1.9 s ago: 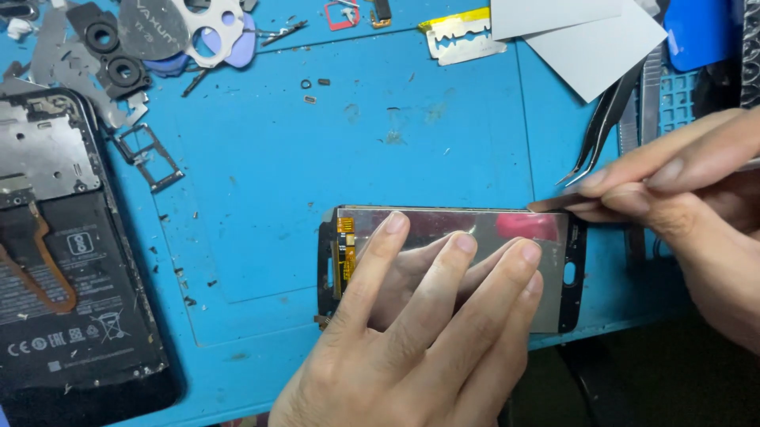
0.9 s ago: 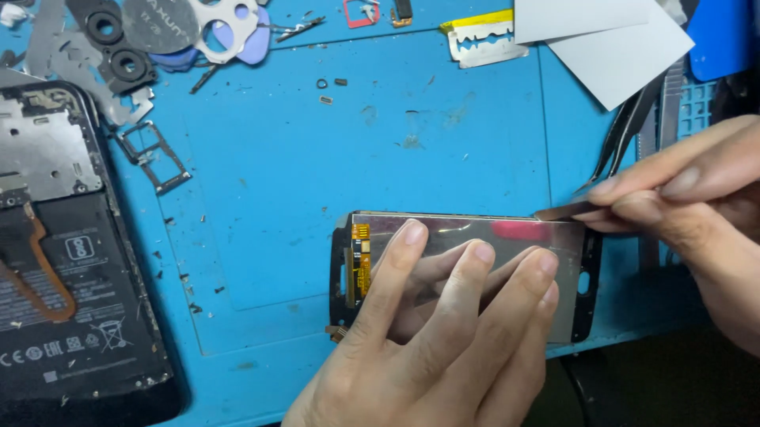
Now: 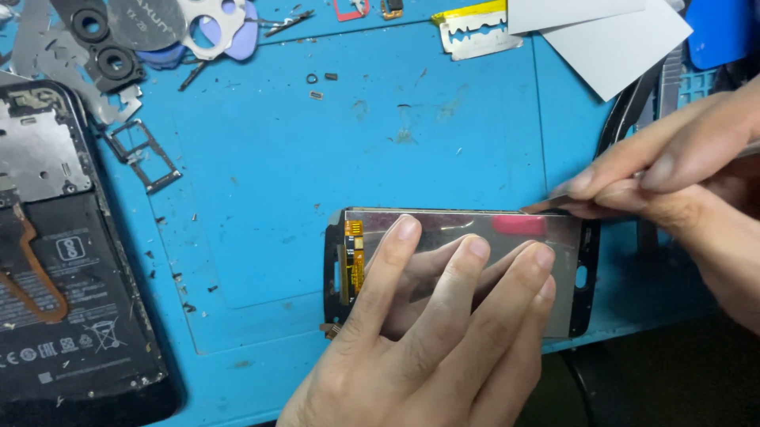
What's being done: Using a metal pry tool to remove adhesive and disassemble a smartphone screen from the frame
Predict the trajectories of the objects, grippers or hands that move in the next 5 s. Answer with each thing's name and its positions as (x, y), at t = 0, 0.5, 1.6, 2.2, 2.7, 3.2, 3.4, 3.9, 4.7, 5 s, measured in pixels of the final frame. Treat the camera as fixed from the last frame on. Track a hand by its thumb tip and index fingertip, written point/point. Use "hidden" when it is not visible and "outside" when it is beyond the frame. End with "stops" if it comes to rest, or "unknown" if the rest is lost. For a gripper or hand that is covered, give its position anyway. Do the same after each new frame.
metal pry tool: (615, 186) (608, 184) (615, 185) (627, 185) (615, 183) (618, 181) (621, 184) (640, 202) (624, 209) (622, 202)
right hand: (613, 182)/(637, 173) (609, 184)/(631, 169) (610, 183)/(635, 166) (630, 177)/(663, 158) (641, 180)/(636, 175) (626, 178)/(639, 143) (628, 173)/(659, 135) (630, 194)/(593, 198) (625, 201)/(606, 202) (600, 206)/(556, 191)

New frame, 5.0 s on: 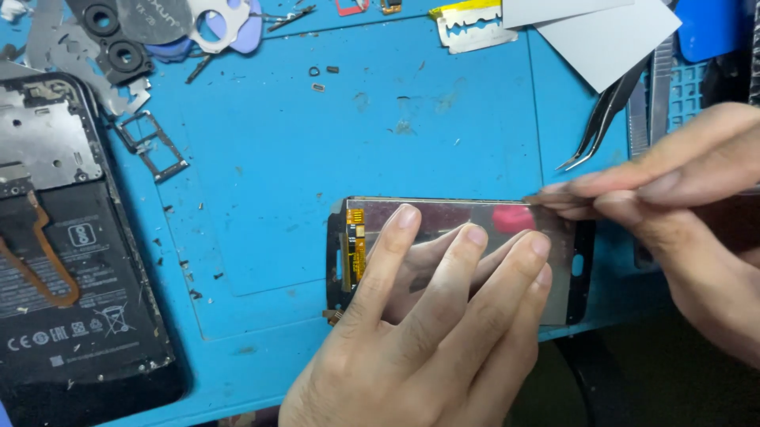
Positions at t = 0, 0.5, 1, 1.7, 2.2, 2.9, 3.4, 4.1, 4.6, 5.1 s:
metal pry tool: (617, 195) (600, 185) (599, 187) (612, 188) (607, 187) (611, 185) (619, 180) (599, 186) (593, 181) (592, 184)
left hand: (535, 302)/(546, 277) (530, 301)/(539, 275) (526, 305)/(540, 272) (529, 305)/(542, 275) (517, 311)/(533, 280) (519, 312)/(534, 278) (522, 317)/(534, 280) (525, 310)/(534, 281) (518, 313)/(530, 284) (515, 317)/(528, 284)
right hand: (596, 198)/(553, 185) (577, 175)/(557, 174) (575, 174)/(590, 184) (591, 169)/(579, 180) (594, 175)/(567, 181) (598, 176)/(576, 178) (599, 175)/(568, 173) (570, 177)/(551, 184) (565, 178)/(541, 179) (570, 167)/(558, 175)

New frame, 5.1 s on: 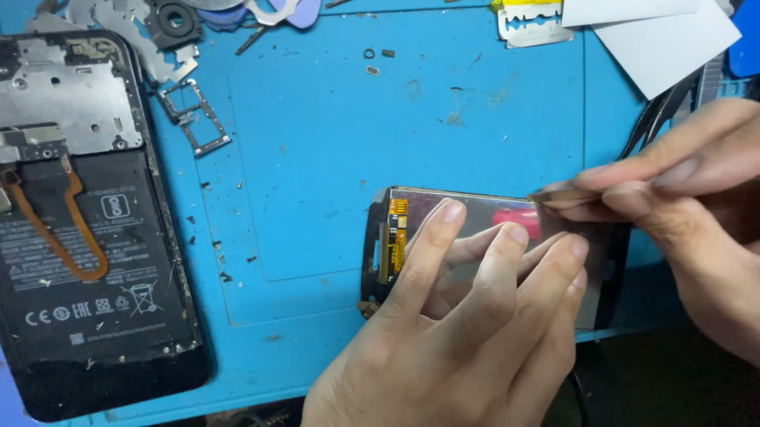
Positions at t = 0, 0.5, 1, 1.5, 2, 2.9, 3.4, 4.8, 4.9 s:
metal pry tool: (627, 189) (623, 188) (626, 186) (628, 187) (631, 184) (609, 180) (638, 185) (615, 183) (609, 181)
left hand: (556, 316)/(566, 284) (553, 309)/(564, 279) (554, 311)/(565, 281) (556, 313)/(560, 288) (555, 307)/(561, 288) (557, 310)/(556, 292) (551, 302)/(562, 288) (551, 299)/(553, 298) (553, 301)/(554, 291)
right hand: (606, 170)/(592, 178) (605, 171)/(584, 173) (604, 171)/(592, 183) (608, 174)/(580, 183) (608, 170)/(596, 181) (601, 168)/(578, 175) (627, 176)/(599, 168) (598, 170)/(571, 179) (593, 170)/(567, 178)

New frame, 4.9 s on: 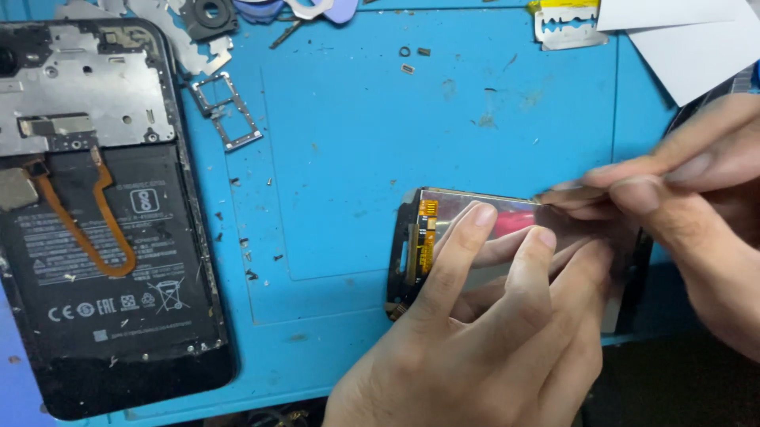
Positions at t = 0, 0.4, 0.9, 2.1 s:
right hand: (622, 174)/(592, 181) (620, 167)/(601, 182) (619, 169)/(596, 178) (622, 175)/(631, 172)

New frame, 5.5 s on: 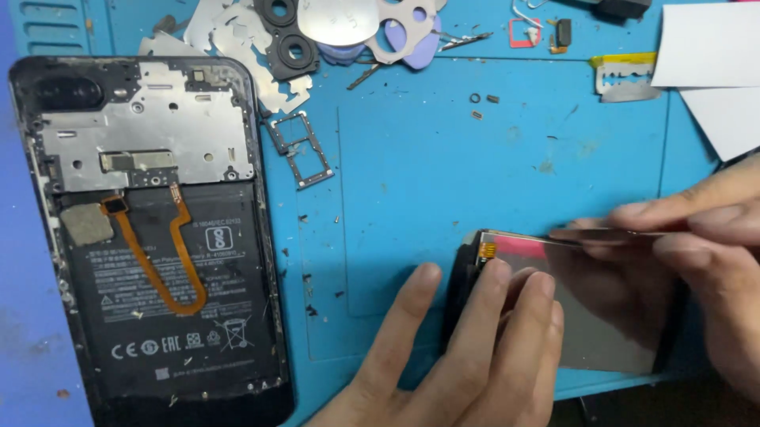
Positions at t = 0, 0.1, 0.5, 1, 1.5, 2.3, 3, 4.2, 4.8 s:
metal pry tool: hidden (635, 237) (618, 239) (625, 238) (617, 233) (616, 227) (617, 230) (601, 232) (596, 231)
left hand: (546, 378)/(556, 311) (549, 377)/(556, 313) (538, 396)/(548, 319) (539, 397)/(540, 319) (538, 392)/(540, 319) (545, 398)/(542, 326) (548, 399)/(545, 329) (550, 405)/(546, 334) (548, 406)/(550, 333)

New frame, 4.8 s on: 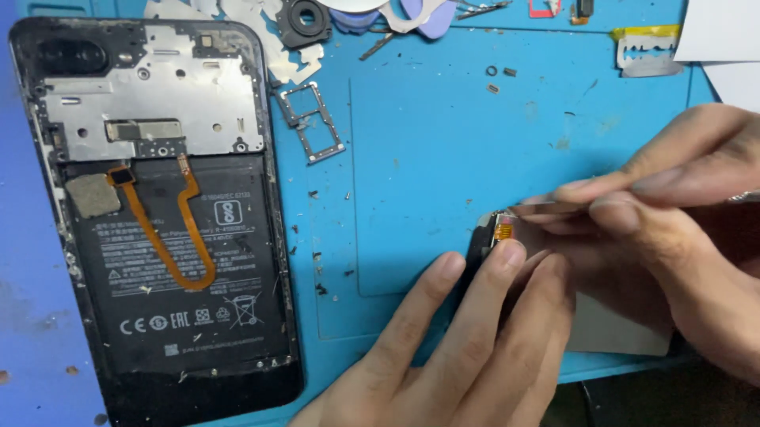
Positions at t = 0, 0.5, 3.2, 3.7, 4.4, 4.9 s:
metal pry tool: (610, 204) (629, 202) hidden hidden outside outside
left hand: (562, 373)/(564, 303) (564, 370)/(561, 301) (555, 358)/(564, 300) (556, 385)/(573, 298) outside/(661, 285) outside
right hand: (624, 201)/(593, 207) (610, 197)/(573, 208) unknown

